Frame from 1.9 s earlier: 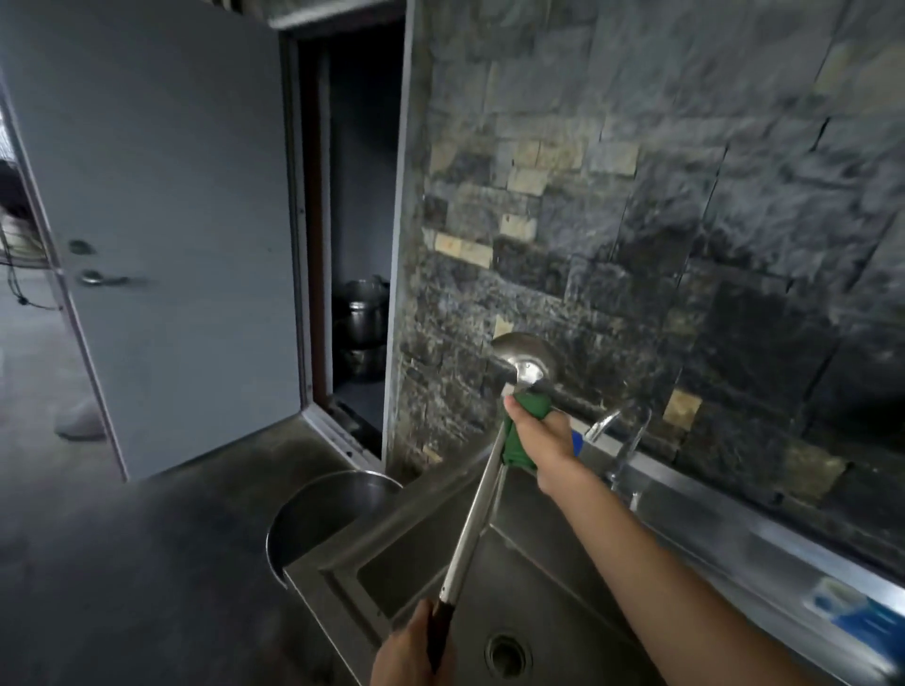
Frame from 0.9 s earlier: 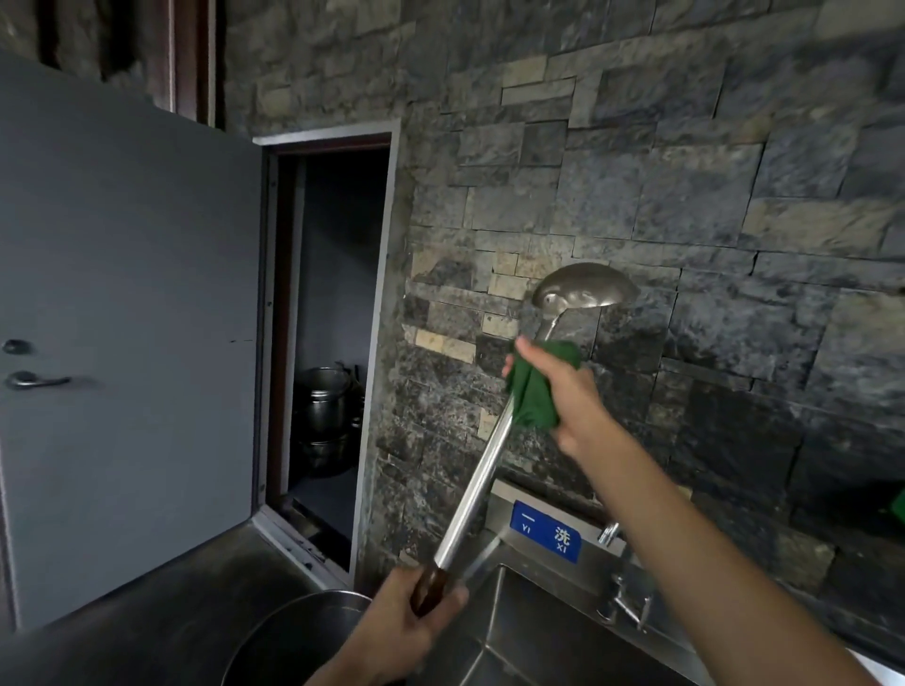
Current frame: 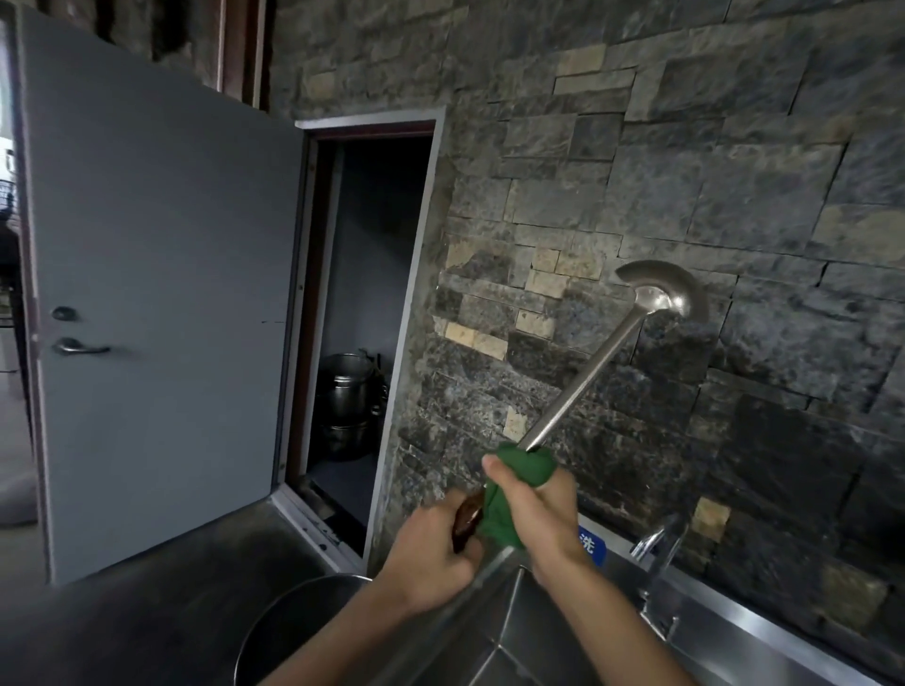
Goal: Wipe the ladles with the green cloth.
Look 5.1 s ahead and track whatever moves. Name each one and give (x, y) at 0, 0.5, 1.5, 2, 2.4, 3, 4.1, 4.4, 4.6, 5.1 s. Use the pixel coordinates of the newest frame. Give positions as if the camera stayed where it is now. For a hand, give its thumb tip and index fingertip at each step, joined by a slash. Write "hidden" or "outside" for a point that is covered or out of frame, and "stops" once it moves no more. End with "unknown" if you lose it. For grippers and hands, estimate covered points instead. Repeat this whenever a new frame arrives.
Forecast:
steel ladle with wooden handle: (554, 414) (562, 401) (533, 422) (529, 395) (498, 416) (468, 394) (520, 455) (505, 447) (482, 463) (505, 487)
green cloth: (512, 491) (534, 436) (508, 537) outside (547, 475) (600, 453) (577, 383) (626, 343) (613, 406) (681, 392)
left hand: (478, 543)/(471, 529) (498, 517)/(493, 531) (550, 391)/(556, 426) (549, 358)/(538, 390) (517, 347)/(499, 394) (485, 372)/(493, 371) (544, 437)/(540, 463) (531, 428)/(508, 475) (506, 402)/(523, 453) (565, 418)/(550, 428)
right hand: (485, 464)/(490, 467) (501, 439)/(513, 403) (500, 506)/(465, 513) outside/(481, 669) (515, 491)/(518, 437) (562, 423)/(582, 393) (529, 357)/(567, 316) (599, 286)/(596, 308) (631, 355)/(592, 369) (654, 378)/(683, 334)

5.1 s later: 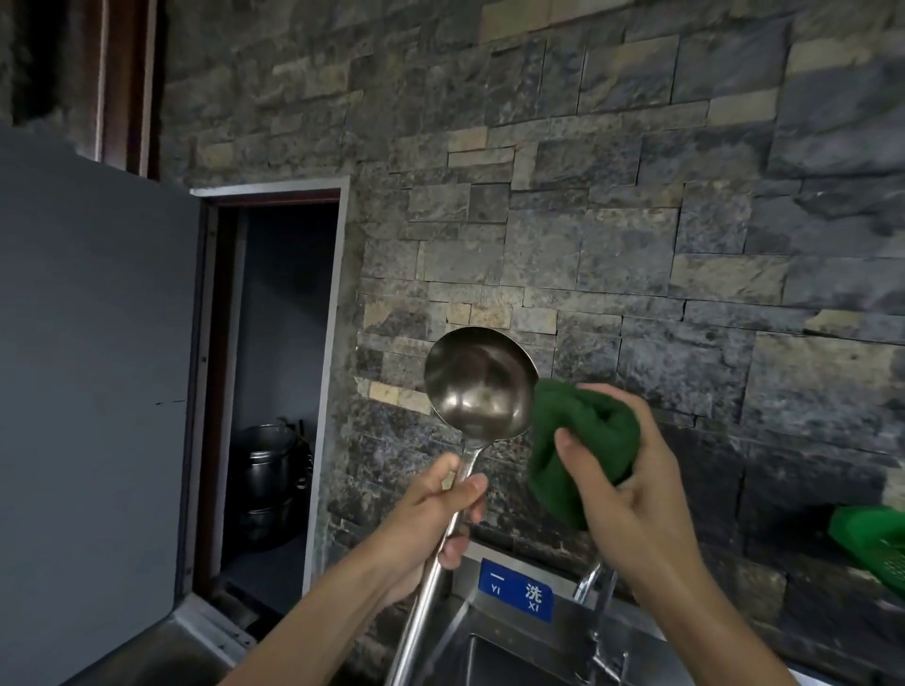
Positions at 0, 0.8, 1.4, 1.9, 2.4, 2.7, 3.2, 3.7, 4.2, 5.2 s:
steel ladle with wooden handle: (436, 566) (473, 601) (457, 622) (458, 658) (546, 610) (582, 610) (608, 632) outside outside outside
green cloth: (580, 447) (522, 442) (611, 468) (616, 555) (603, 504) (648, 477) outside outside outside outside
left hand: (487, 481)/(474, 493) (502, 484)/(524, 491) (502, 511)/(513, 518) (505, 554)/(508, 578) (572, 539)/(575, 538) (611, 529)/(614, 531) (661, 541)/(669, 564) (793, 650)/(804, 680) outside outside
right hand: (557, 436)/(574, 393) (542, 457)/(510, 412) (607, 478)/(611, 439) (606, 543)/(633, 516) (587, 506)/(594, 472) (630, 464)/(656, 447) outside/(722, 621) outside outside outside

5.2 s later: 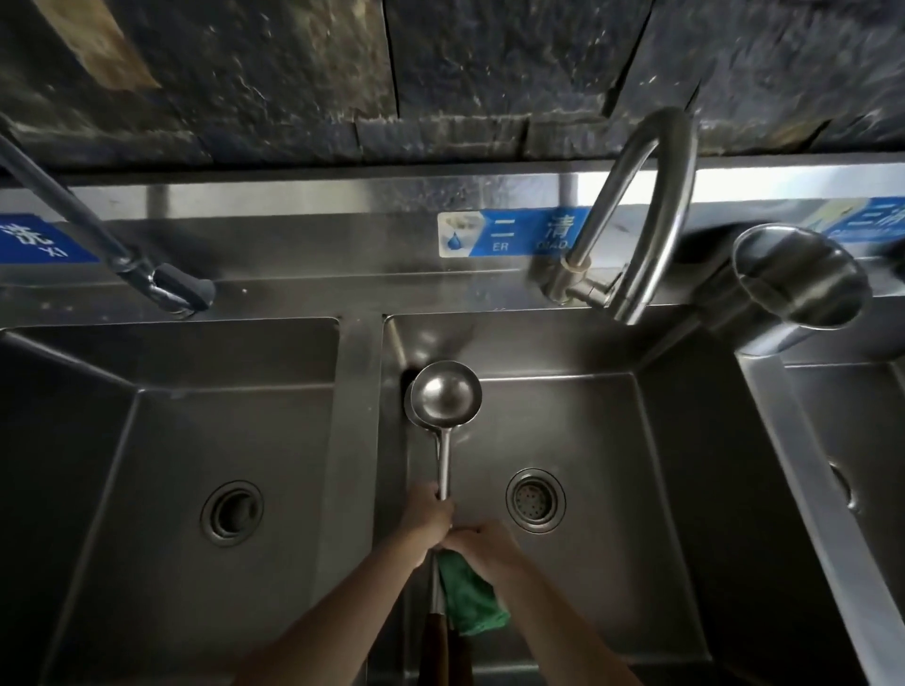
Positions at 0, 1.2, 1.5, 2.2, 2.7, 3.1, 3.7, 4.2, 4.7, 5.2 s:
steel ladle with wooden handle: (441, 530) (396, 567) stops
green cloth: (470, 594) (486, 589) outside hidden hidden hidden hidden hidden hidden (223, 601)
left hand: (449, 508)/(451, 513) (458, 571)/(454, 586) outside unknown
right hand: (424, 548)/(435, 549) (516, 573)/(507, 545) outside unknown

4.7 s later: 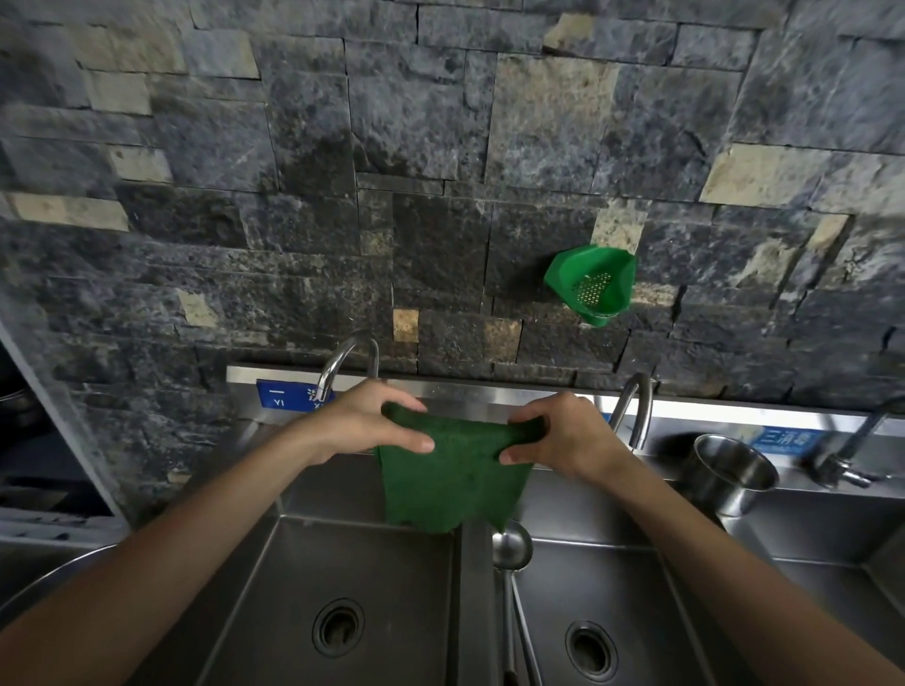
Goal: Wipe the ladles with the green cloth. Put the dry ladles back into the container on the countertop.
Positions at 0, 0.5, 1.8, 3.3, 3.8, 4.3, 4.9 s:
steel ladle with wooden handle: (508, 629) (508, 629) (508, 629) (542, 632) (589, 615) (655, 633) outside
green cloth: (452, 471) (490, 527) (484, 573) stops
steel ladle with wooden handle: (525, 632) (525, 632) (525, 632) (547, 633) (595, 618) (660, 641) outside
left hand: (434, 447)/(426, 410) (452, 508)/(444, 491) (468, 563)/(461, 546) (556, 632)/(561, 640) (607, 628)/(609, 643) (661, 657)/(671, 671) outside
right hand: (502, 461)/(507, 425) (542, 515)/(536, 503) (490, 574)/(494, 550) (534, 579)/(537, 591) (591, 564)/(592, 583) (680, 563)/(672, 586) (900, 656)/(888, 678)

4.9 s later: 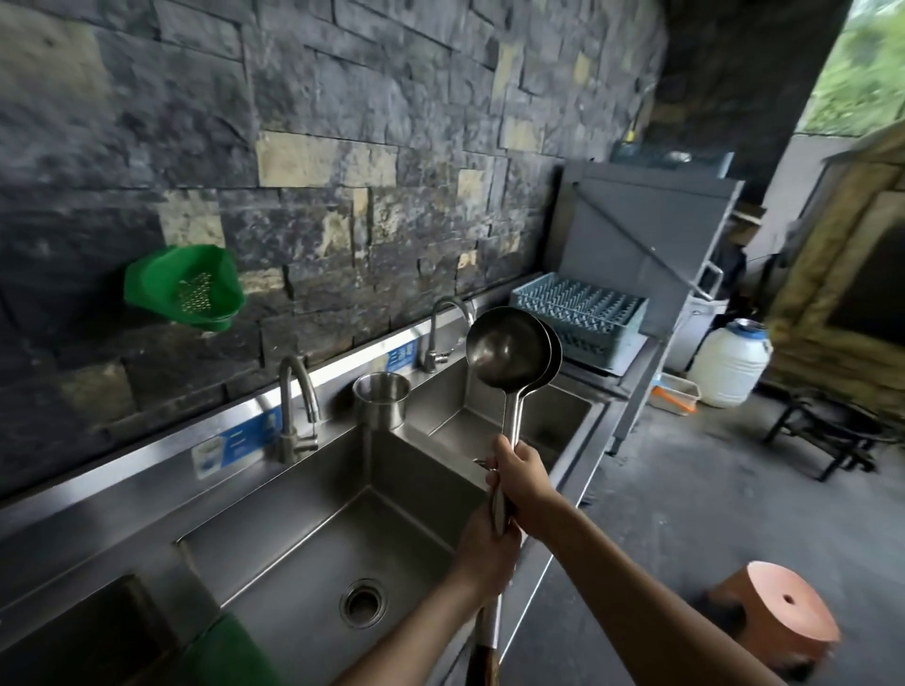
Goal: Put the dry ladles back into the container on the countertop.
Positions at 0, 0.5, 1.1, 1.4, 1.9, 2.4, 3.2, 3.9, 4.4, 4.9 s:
steel ladle with wooden handle: (499, 509) (642, 557) outside outside outside hidden hidden hidden hidden hidden
steel ladle with wooden handle: (506, 509) (649, 557) outside outside outside hidden hidden hidden hidden hidden
left hand: (514, 530)/(526, 536) (652, 589)/(673, 566) outside outside outside unknown
right hand: (492, 443)/(493, 458) (626, 472)/(634, 501) outside outside outside unknown

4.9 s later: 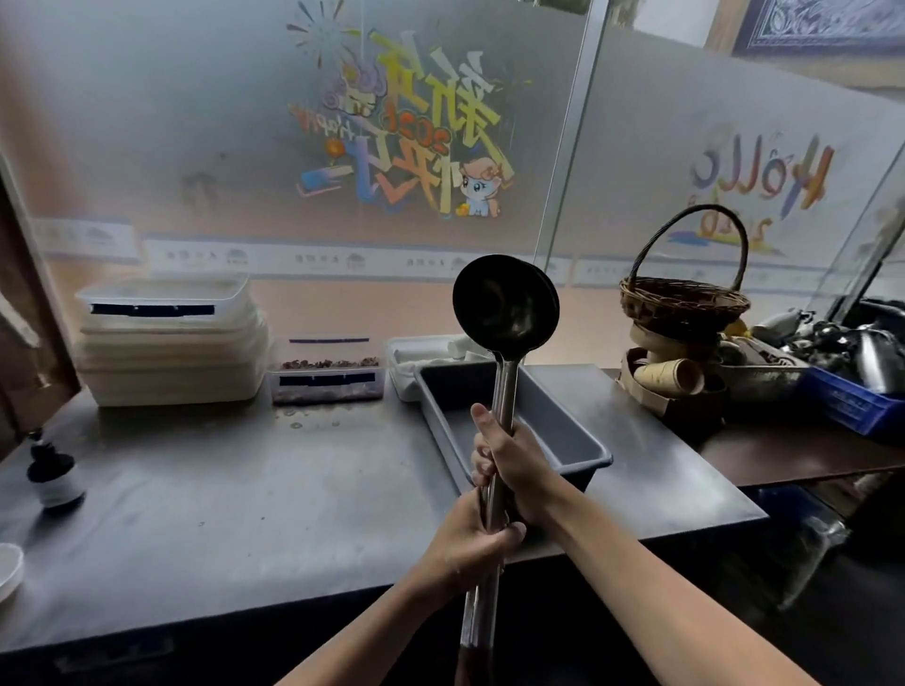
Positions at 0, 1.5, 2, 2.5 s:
steel ladle with wooden handle: (491, 488) (501, 429) (487, 440) (484, 448)
steel ladle with wooden handle: (501, 488) (511, 426) (495, 437) (493, 443)
left hand: (518, 530)/(516, 528) (518, 419)/(522, 421) (501, 430)/(505, 433) (497, 433)/(500, 438)
right hand: (469, 408)/(488, 437) (495, 402)/(487, 412) (479, 420)/(471, 429) (475, 426)/(468, 435)

